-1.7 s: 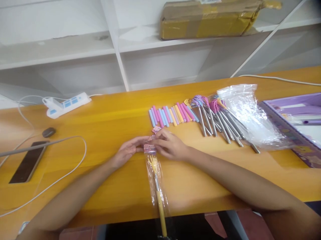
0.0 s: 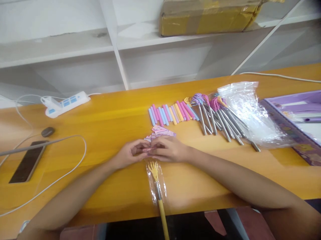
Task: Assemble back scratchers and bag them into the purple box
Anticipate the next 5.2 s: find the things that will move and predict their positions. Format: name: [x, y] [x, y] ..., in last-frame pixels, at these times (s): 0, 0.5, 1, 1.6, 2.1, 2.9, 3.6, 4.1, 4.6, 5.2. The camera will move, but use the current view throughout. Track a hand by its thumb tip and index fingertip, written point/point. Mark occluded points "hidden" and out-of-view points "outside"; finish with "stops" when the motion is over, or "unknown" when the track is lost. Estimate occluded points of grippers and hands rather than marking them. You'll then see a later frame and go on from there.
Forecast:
yellow back scratcher in clear bag with pink label: [159, 190] [158, 191] [157, 193] [151, 191] [157, 186] outside outside [312, 116] stops
left hand: [147, 156]/[150, 147] [148, 156]/[150, 147] [146, 155]/[149, 145] [147, 159]/[147, 151] [133, 144]/[143, 146] [136, 142]/[143, 149] [139, 145]/[144, 152] [141, 146]/[145, 152] stops
right hand: [152, 156]/[149, 152] [153, 160]/[153, 157] [159, 152]/[163, 154] [150, 184]/[160, 183] [156, 200]/[155, 188] outside [303, 113]/[314, 121] [297, 94]/[283, 96] [235, 104]/[237, 108] [214, 105]/[218, 108]

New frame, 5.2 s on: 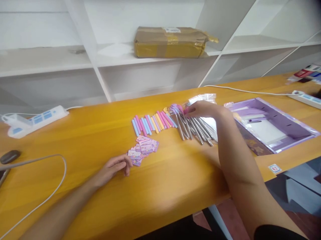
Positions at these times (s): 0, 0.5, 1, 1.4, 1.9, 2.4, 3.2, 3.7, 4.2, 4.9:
blue-claw telescopic back scratcher: hidden hidden [184, 118] [137, 128] [127, 148] [147, 129] [145, 140] stops
light blue handle sleeve: [135, 128] [135, 128] [135, 128] [135, 129] [133, 162] [121, 157] [125, 165] stops
left hand: [126, 162]/[131, 168] [127, 164]/[132, 168] [130, 166]/[133, 170] [130, 167]/[134, 170] [124, 157]/[130, 159] [125, 155]/[129, 159] [127, 161]/[132, 167] [128, 164]/[133, 167] stops
right hand: [187, 115]/[191, 117] [178, 117]/[181, 115] [177, 114]/[183, 119] [135, 130]/[138, 127] [126, 151]/[131, 152] [142, 125]/[141, 138] [140, 131]/[141, 143] [139, 139]/[142, 148] [138, 137]/[138, 148] [143, 138]/[142, 151]

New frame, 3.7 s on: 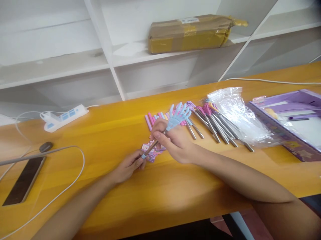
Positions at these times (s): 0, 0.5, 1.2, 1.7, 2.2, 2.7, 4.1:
blue-claw telescopic back scratcher: [160, 137] [159, 135] [161, 137] [160, 138] [164, 137] [165, 140] [167, 145]
right hand: [155, 133]/[157, 142] [153, 131]/[153, 142] [159, 132]/[157, 146] [157, 135]/[152, 147] [179, 106]/[168, 125] [184, 107]/[168, 132] [187, 118]/[172, 139]

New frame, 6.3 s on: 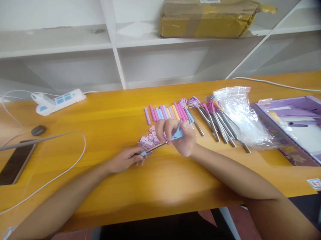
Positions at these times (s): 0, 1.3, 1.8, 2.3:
blue-claw telescopic back scratcher: [164, 143] [159, 145] [158, 147] [156, 148]
right hand: [186, 121]/[171, 142] [176, 127]/[166, 144] [172, 129]/[166, 145] [169, 132]/[163, 147]

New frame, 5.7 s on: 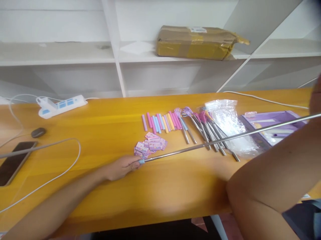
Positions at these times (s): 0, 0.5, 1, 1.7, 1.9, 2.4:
blue-claw telescopic back scratcher: [241, 135] [185, 127] [162, 138] [146, 151] stops

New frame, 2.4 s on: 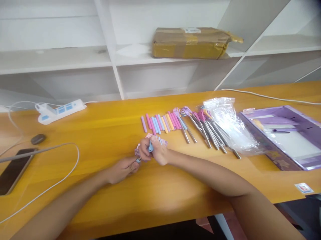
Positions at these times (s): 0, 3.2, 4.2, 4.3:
blue-claw telescopic back scratcher: [145, 153] [197, 129] [142, 146] [142, 146]
light blue handle sleeve: [135, 163] [134, 163] [133, 157] [132, 157]
left hand: [138, 163]/[133, 170] [139, 164]/[144, 162] [137, 157]/[136, 163] [137, 157]/[135, 163]
right hand: [152, 135]/[147, 154] [233, 86]/[201, 120] [143, 130]/[140, 145] [142, 130]/[140, 145]

